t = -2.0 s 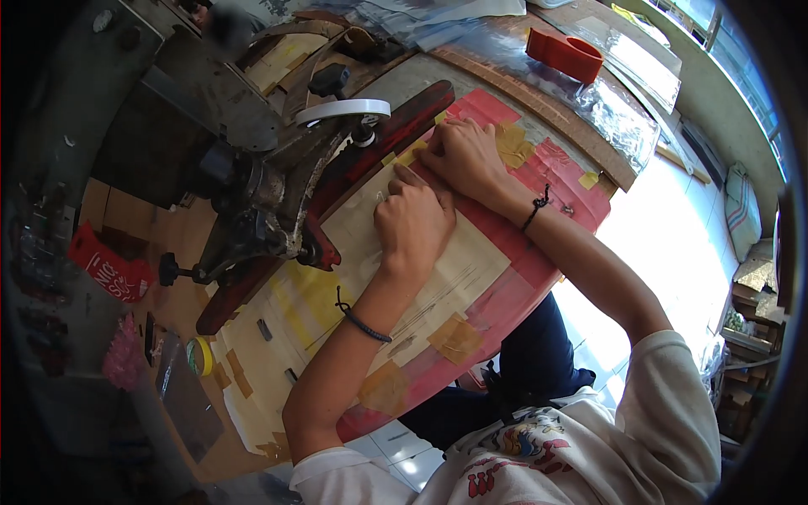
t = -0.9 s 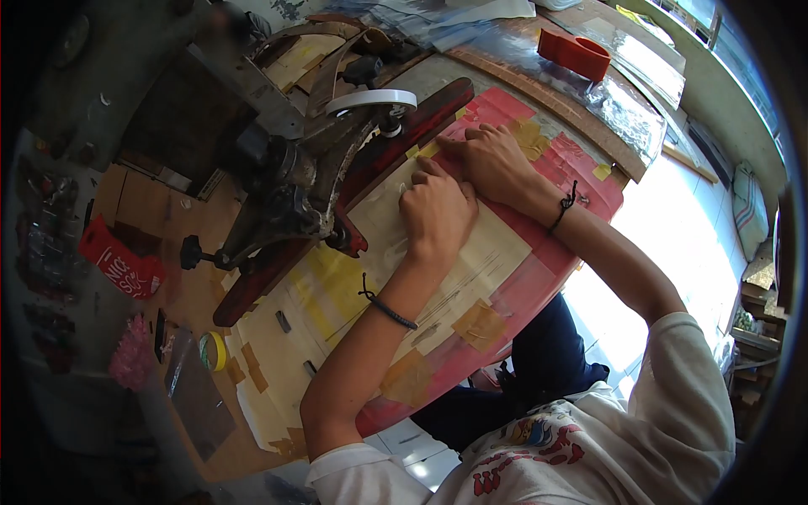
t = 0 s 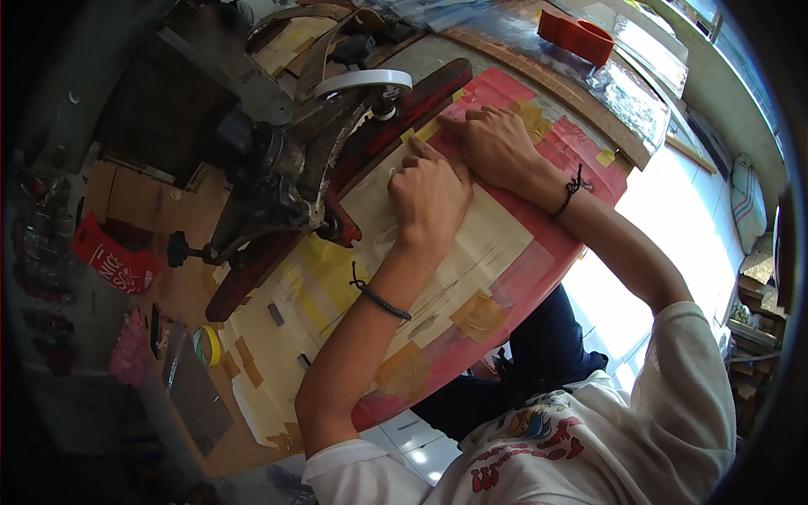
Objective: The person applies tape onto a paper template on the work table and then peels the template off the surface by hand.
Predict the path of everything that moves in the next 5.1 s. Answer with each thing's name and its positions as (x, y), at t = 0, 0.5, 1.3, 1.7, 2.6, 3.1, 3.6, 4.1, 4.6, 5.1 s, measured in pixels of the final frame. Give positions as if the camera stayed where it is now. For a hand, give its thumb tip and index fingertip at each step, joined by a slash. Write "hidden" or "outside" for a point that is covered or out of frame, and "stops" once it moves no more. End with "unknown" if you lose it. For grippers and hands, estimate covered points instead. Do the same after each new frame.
left hand: (448, 162)/(407, 141) (447, 162)/(413, 143) (450, 160)/(412, 143) (450, 159)/(414, 141) (450, 162)/(415, 141) (463, 161)/(413, 138) (460, 166)/(413, 140) (493, 243)/(459, 198) stops
right hand: (462, 145)/(441, 124) (462, 140)/(440, 122) (468, 138)/(446, 117) (455, 145)/(434, 126) (463, 138)/(447, 117) (453, 150)/(456, 127) (457, 138)/(451, 119) (459, 148)/(449, 123) (467, 132)/(455, 114) (448, 149)/(433, 123)

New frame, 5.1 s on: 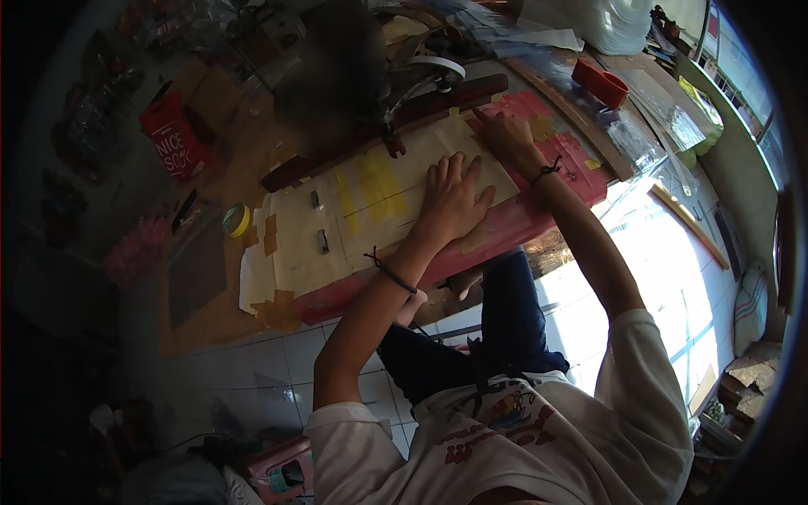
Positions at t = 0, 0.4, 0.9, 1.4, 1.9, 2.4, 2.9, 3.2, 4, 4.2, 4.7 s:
left hand: (490, 189)/(477, 155) (490, 191)/(475, 158) (374, 202)/(343, 179) (365, 202)/(344, 173) (365, 202)/(340, 173) (365, 202)/(337, 173) (364, 201)/(336, 175) (363, 199)/(332, 174) (363, 200)/(348, 187) (363, 202)/(351, 195) (383, 265)/(370, 233)
right hand: (479, 131)/(474, 113) (481, 134)/(465, 117) (453, 166)/(442, 146) (447, 157)/(442, 134) (442, 153)/(437, 126) (445, 161)/(436, 129) (443, 158)/(436, 130) (443, 157)/(435, 129) (458, 162)/(450, 146) (458, 161)/(450, 145) (511, 186)/(501, 174)

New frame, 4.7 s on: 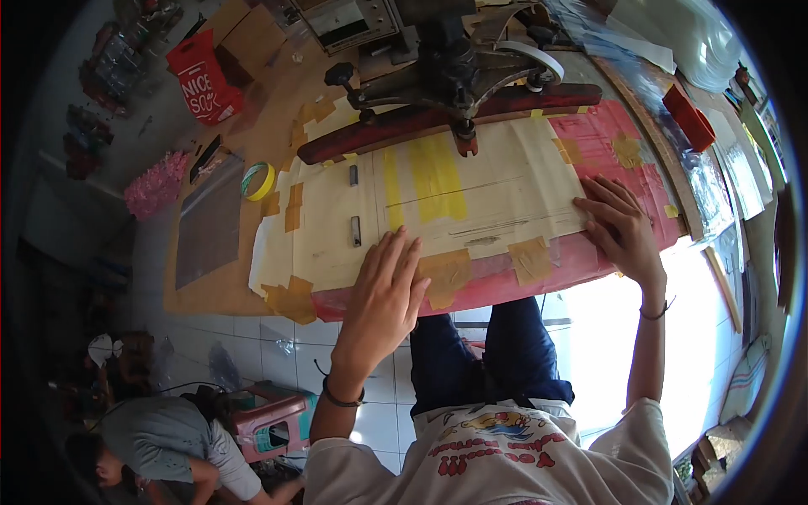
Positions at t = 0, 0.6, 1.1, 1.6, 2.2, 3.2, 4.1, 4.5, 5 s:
left hand: (426, 280)/(417, 238) (428, 297)/(408, 270) (426, 297)/(408, 272) (429, 297)/(409, 271) (427, 297)/(407, 272) (428, 298)/(408, 272) (541, 193)/(535, 161) stops
right hand: (593, 220)/(584, 200) (579, 242)/(580, 222) (581, 245)/(582, 225) (582, 244)/(582, 225) (583, 242)/(582, 225) (582, 244)/(582, 226) (560, 192)/(551, 159) (561, 190)/(553, 155) (568, 135)/(563, 115)

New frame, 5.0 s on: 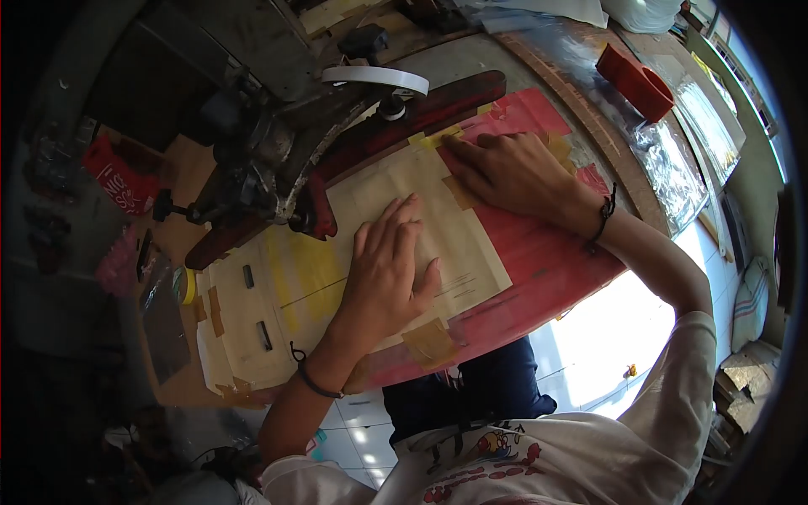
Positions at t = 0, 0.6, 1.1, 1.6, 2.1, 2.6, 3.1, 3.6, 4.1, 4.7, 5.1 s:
clear plastic sheet: (372, 265) (372, 265) (372, 265) (372, 265) (372, 265) (380, 284) (384, 292) (401, 281) (350, 336) (376, 350) (363, 349)
left hand: (429, 261)/(420, 227) (428, 263)/(419, 225) (431, 264)/(412, 229) (430, 305)/(415, 262) (405, 391)/(347, 332) (422, 366)/(390, 318) (397, 376)/(360, 333) (310, 355)/(271, 310) (196, 439)/(158, 396) (186, 441)/(169, 407) (191, 435)/(173, 397)
right hand: (460, 170)/(453, 140) (461, 167)/(462, 137) (440, 234)/(411, 201) (451, 231)/(426, 200) (465, 248)/(441, 221) (491, 364)/(490, 352) (478, 310)/(513, 240) (495, 234)/(477, 200) (533, 255)/(518, 132) (593, 298)/(577, 204) (601, 372)/(599, 246)

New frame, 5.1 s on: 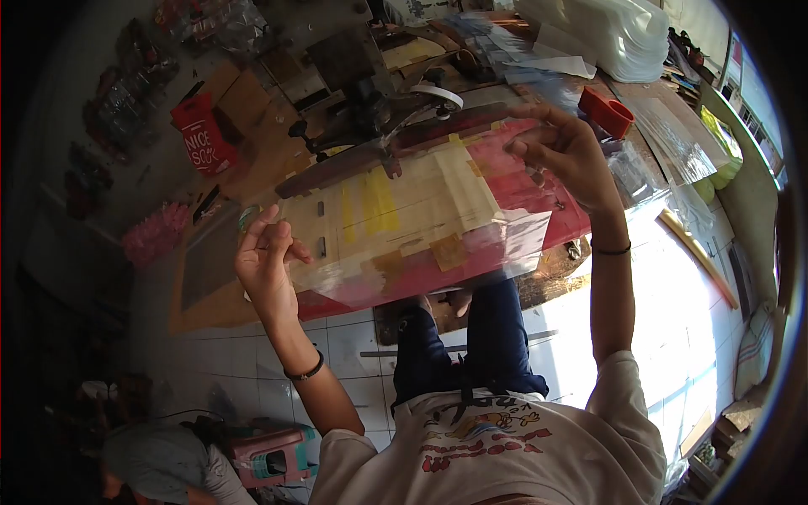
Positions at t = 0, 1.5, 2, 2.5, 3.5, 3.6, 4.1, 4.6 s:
clear plastic sheet: (410, 217) (458, 251) (462, 248) (451, 253) (448, 223) (448, 222) (453, 223) (451, 233)
left hand: (283, 224)/(276, 207) (374, 257)/(370, 261) (378, 261)/(374, 265) (347, 245)/(350, 246) (351, 247)/(350, 247) (352, 244)/(351, 245) (365, 246)/(365, 248) (367, 248)/(366, 249)
right hand: (516, 148)/(509, 117) (537, 190)/(535, 189) (545, 191)/(542, 190) (552, 213)/(540, 213) (483, 155)/(484, 139) (485, 153)/(488, 138) (486, 147)/(486, 138) (478, 141)/(484, 139)

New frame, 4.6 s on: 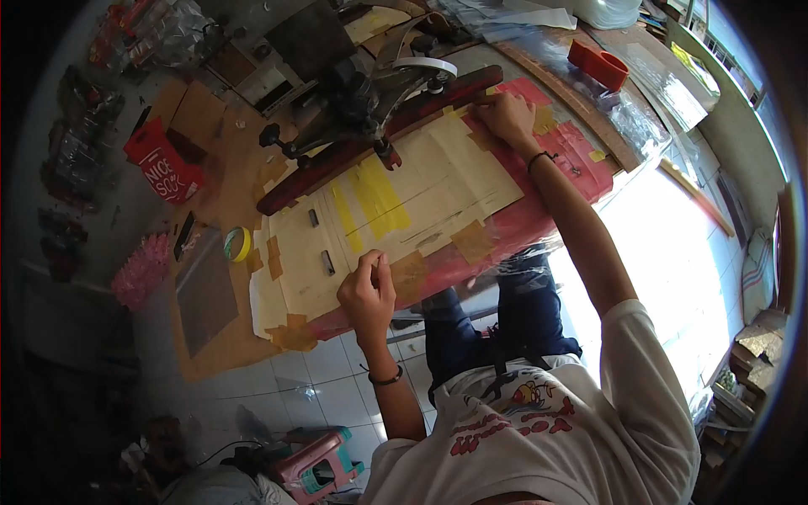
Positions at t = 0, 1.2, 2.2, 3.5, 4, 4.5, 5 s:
clear plastic sheet: (461, 215) (443, 225) (449, 219) (453, 228) (450, 230) (452, 229) (418, 265)
left hand: (381, 257)/(380, 258) (397, 266)/(395, 266) (404, 267)/(400, 267) (404, 270)/(401, 269) (402, 271)/(398, 270) (399, 267)/(396, 267) (376, 273)/(373, 273)
right hand: (473, 110)/(478, 106) (474, 106)/(480, 102) (483, 110)/(490, 105) (483, 109)/(492, 109) (481, 110)/(493, 111) (489, 103)/(502, 111) (482, 270)/(472, 245)

